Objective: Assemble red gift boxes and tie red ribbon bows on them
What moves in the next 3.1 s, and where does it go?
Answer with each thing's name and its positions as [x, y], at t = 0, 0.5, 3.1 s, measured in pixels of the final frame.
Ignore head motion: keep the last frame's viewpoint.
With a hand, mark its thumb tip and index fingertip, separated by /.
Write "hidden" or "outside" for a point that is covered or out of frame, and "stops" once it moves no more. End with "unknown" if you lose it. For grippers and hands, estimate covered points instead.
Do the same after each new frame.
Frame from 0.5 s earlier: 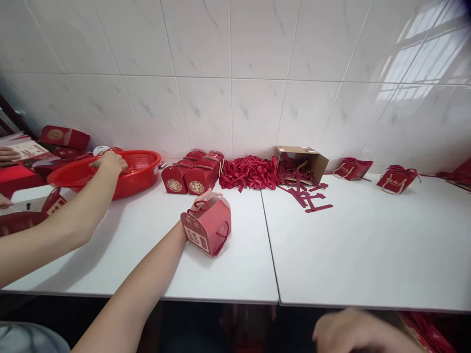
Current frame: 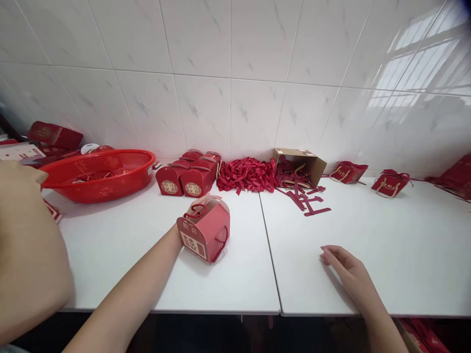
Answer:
red gift box with red cord handles: [205, 229] [206, 230] [241, 210]
left hand: [213, 197]/[221, 196] [197, 212]/[214, 205] [230, 188]/[232, 187]
right hand: [325, 252]/[322, 252] [281, 211]/[279, 208] [257, 198]/[262, 195]

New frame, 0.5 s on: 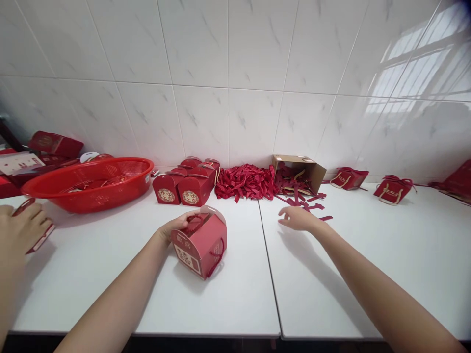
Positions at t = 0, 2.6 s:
red gift box with red cord handles: [200, 242] [237, 221]
left hand: [191, 223]/[211, 214] [225, 197]/[227, 196]
right hand: [280, 220]/[279, 217] [254, 207]/[260, 204]

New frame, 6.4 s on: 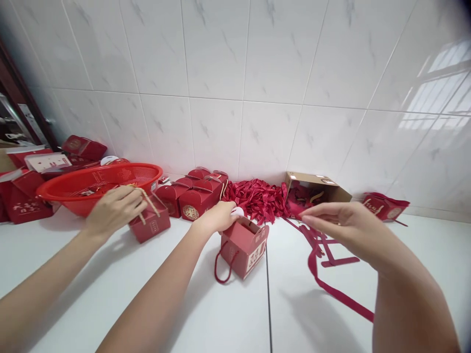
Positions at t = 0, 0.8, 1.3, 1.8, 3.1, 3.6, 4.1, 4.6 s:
red satin ribbon: [321, 281] [306, 278] [306, 278] [304, 277] [297, 272] [279, 268] [272, 230] [280, 246]
left hand: [239, 211]/[237, 219] [248, 225]/[253, 234] [248, 229]/[249, 236] [251, 228]/[259, 224] [261, 222]/[253, 231] [263, 198]/[262, 209] [249, 219]/[246, 205] [242, 232]/[246, 232]
right hand: [302, 220]/[300, 221] [276, 235]/[283, 246] [273, 234]/[283, 246] [268, 232]/[269, 233] [261, 230]/[261, 224] [268, 218]/[266, 217] [315, 212]/[310, 212] [284, 202]/[287, 218]

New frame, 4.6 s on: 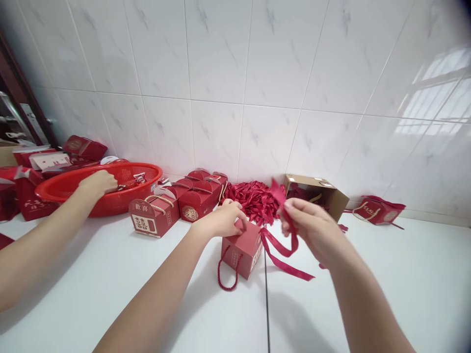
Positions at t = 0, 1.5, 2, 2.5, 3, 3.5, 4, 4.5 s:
red gift box with red cord handles: [242, 251] [251, 261] stops
red satin ribbon: [278, 246] [276, 255] [270, 252] [266, 250] [263, 248] [260, 246] [241, 236] [238, 233]
left hand: [241, 233]/[245, 233] [235, 256]/[236, 236] [231, 263]/[236, 238] [234, 259]/[237, 235] [234, 237]/[233, 238] [234, 232]/[232, 237] [217, 212]/[213, 215] [218, 190]/[218, 197]
right hand: [282, 203]/[285, 219] [258, 225]/[267, 235] [252, 230]/[260, 242] [249, 233]/[257, 245] [249, 235]/[257, 245] [249, 234]/[255, 246] [247, 233]/[255, 248] [243, 233]/[246, 242]

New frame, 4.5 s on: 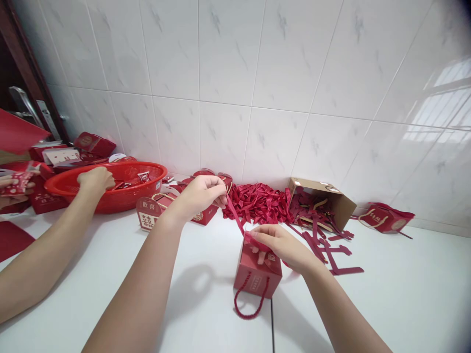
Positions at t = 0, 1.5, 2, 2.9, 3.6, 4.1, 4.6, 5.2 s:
red gift box with red cord handles: [258, 268] [261, 253] [260, 256] [261, 254] [260, 256] [262, 257] [263, 257] [265, 255]
red satin ribbon: [246, 234] [265, 237] [261, 249] [262, 249] [263, 252] [264, 254] stops
left hand: [227, 191]/[227, 197] [253, 221]/[245, 233] [247, 237]/[236, 250] [244, 247]/[231, 247] [239, 250]/[228, 255] [240, 248]/[229, 260] [243, 248]/[227, 256] [243, 248]/[228, 255]
right hand: [250, 235]/[253, 244] [284, 250]/[286, 264] [281, 250]/[288, 260] [285, 248]/[289, 256] [291, 250]/[295, 268] [293, 254]/[292, 271] unknown

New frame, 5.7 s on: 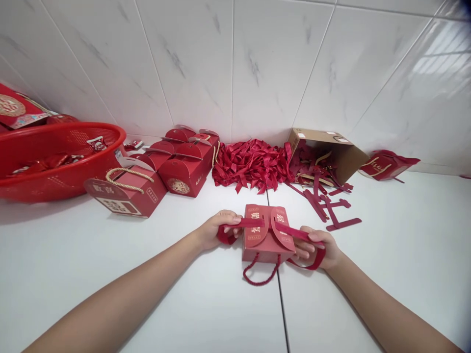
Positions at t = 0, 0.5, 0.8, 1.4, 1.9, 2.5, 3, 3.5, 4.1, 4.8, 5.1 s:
red satin ribbon: [271, 225] [270, 219] [269, 218] [268, 218] [267, 218] [267, 218] [266, 220] [265, 218] [263, 213] stops
left hand: [240, 222]/[225, 233] [241, 213]/[228, 226] [237, 213]/[226, 223] [237, 219]/[227, 224] [238, 216]/[228, 225] [235, 214]/[219, 225] [239, 225]/[217, 223] [241, 227]/[220, 229] [216, 212]/[202, 217] [218, 216]/[210, 210] [230, 224]/[221, 232]
right hand: [308, 236]/[320, 247] [307, 226]/[317, 238] [304, 223]/[315, 236] [303, 223]/[315, 234] [302, 222]/[314, 235] [302, 224]/[314, 236] [295, 230]/[306, 239] [294, 230]/[299, 240] [313, 217]/[315, 212] [304, 220]/[309, 216] [301, 227]/[309, 235]

